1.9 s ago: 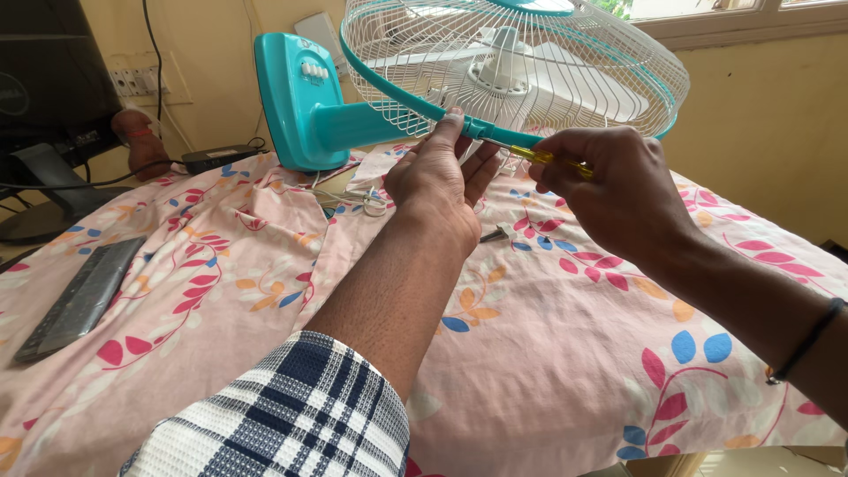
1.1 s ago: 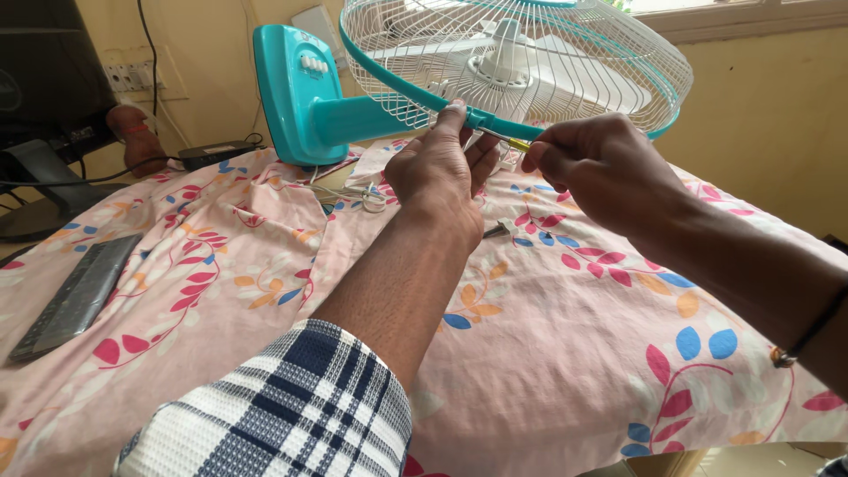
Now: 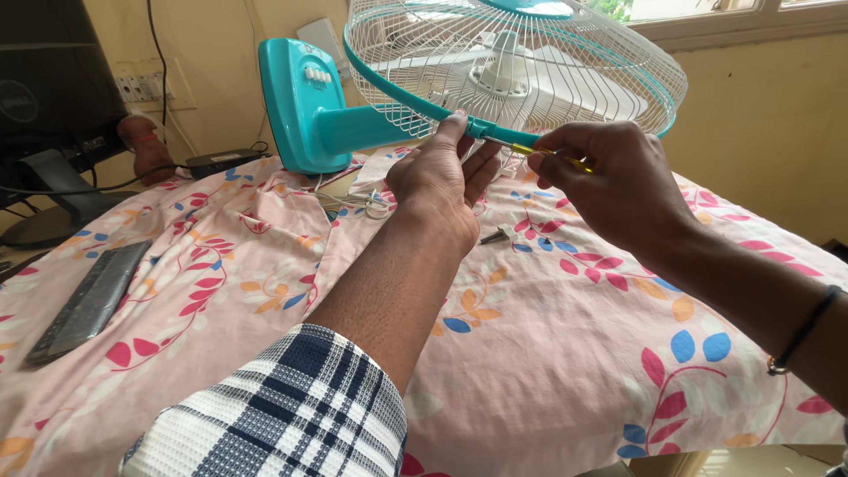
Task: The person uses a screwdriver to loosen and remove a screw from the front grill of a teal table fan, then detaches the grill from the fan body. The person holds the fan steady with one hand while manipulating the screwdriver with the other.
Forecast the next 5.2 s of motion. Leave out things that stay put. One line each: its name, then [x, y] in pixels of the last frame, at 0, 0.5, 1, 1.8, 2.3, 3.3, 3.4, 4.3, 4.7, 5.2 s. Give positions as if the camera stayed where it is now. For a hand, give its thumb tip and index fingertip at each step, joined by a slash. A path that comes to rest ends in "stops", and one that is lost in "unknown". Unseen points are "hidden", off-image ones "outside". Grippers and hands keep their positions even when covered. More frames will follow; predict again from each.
teal and white table fan: [472, 93] [473, 92] [470, 96] [466, 110] [452, 139] [449, 131] [449, 131] [449, 113] [451, 112] [465, 106]
yellow screwdriver: [546, 156] [537, 157] [540, 172] [572, 205] [571, 253] [657, 260] [660, 252] [615, 205] stops
left hand: [461, 114]/[462, 126] [465, 116]/[467, 129] [460, 133]/[463, 142] [442, 164]/[441, 177] [418, 239]/[430, 257] [412, 248]/[423, 257] [410, 250]/[420, 257] [340, 108]/[362, 142] [390, 109]/[406, 142] [460, 86]/[396, 160]
right hand: [539, 161]/[537, 156] [538, 160]/[529, 179] [539, 156]/[525, 189] [567, 221]/[560, 214] [573, 256]/[570, 239] [610, 269]/[602, 245] [622, 271]/[613, 246] [632, 149]/[629, 201] [599, 125]/[617, 168] [676, 95]/[660, 121]

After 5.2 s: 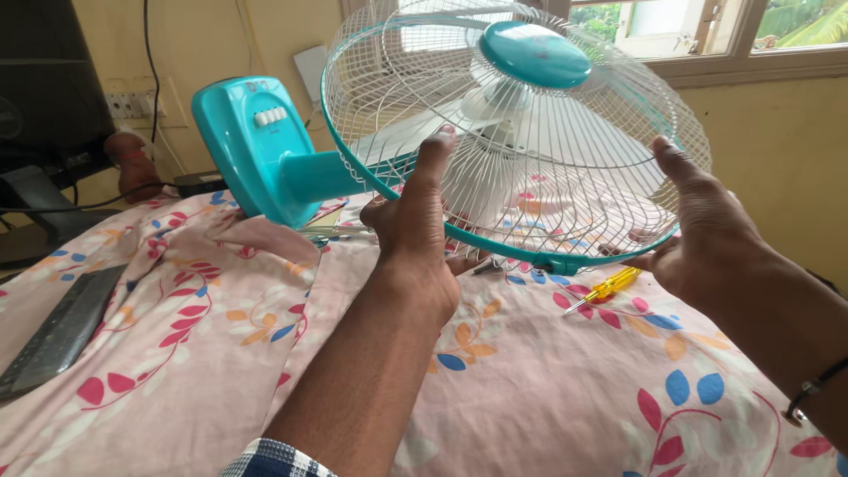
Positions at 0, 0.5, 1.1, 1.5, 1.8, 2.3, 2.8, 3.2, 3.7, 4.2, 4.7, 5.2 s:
teal and white table fan: [457, 152] [447, 153] [451, 148] [459, 146] [455, 143] [447, 145] [439, 135] [435, 143] [445, 146] [451, 147] [453, 148] [435, 176]
left hand: [451, 137]/[388, 198] [399, 93]/[374, 161] [397, 114]/[366, 179] [413, 102]/[371, 176] [354, 124]/[369, 158] [300, 208]/[303, 212] [257, 194]/[217, 188] [265, 187]/[212, 183] [270, 189]/[195, 178] [284, 190]/[243, 168] [268, 197]/[217, 182] [238, 231]/[185, 203]
right hand: [659, 146]/[646, 166] [613, 169]/[624, 229] [566, 177]/[547, 257] [581, 157]/[573, 229] [572, 148]/[555, 225] [614, 142]/[597, 219] [616, 150]/[582, 230] [611, 156]/[575, 233] [587, 154]/[586, 223] [614, 152]/[610, 226] [615, 161]/[618, 216] [643, 122]/[654, 149]

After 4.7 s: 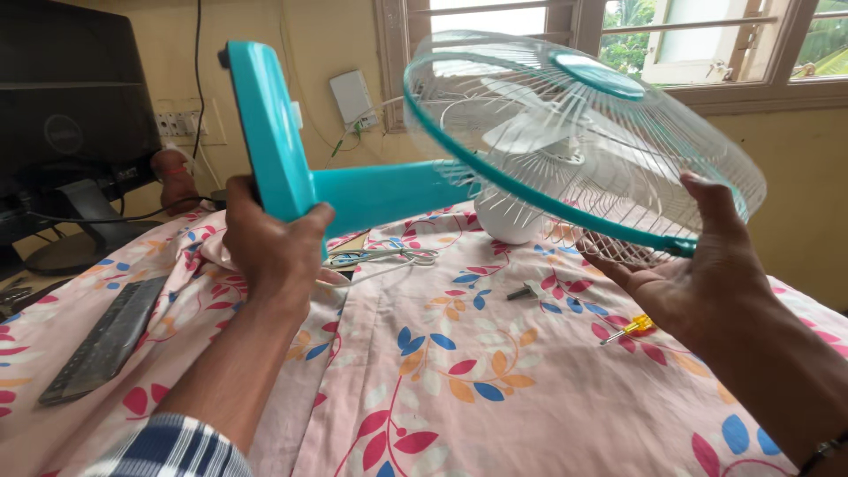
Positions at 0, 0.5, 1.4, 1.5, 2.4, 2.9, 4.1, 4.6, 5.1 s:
teal and white table fan: [510, 166] [497, 191] [498, 193] [499, 193] [466, 174] [464, 180] [503, 193] [505, 193] [510, 188]
left hand: [322, 209]/[276, 194] [297, 242]/[249, 212] [437, 256]/[421, 213] [446, 255]/[425, 206] [446, 239]/[411, 194] [455, 240]/[418, 191] [460, 267]/[435, 228] [459, 266]/[443, 227] [470, 259]/[447, 224]
right hand: [680, 182]/[675, 240] [720, 141]/[721, 171] [707, 74]/[695, 107] [700, 73]/[704, 110] [541, 207]/[579, 191] [522, 217]/[536, 189] [548, 245]/[563, 223] [550, 239]/[569, 218] [558, 235]/[584, 217]

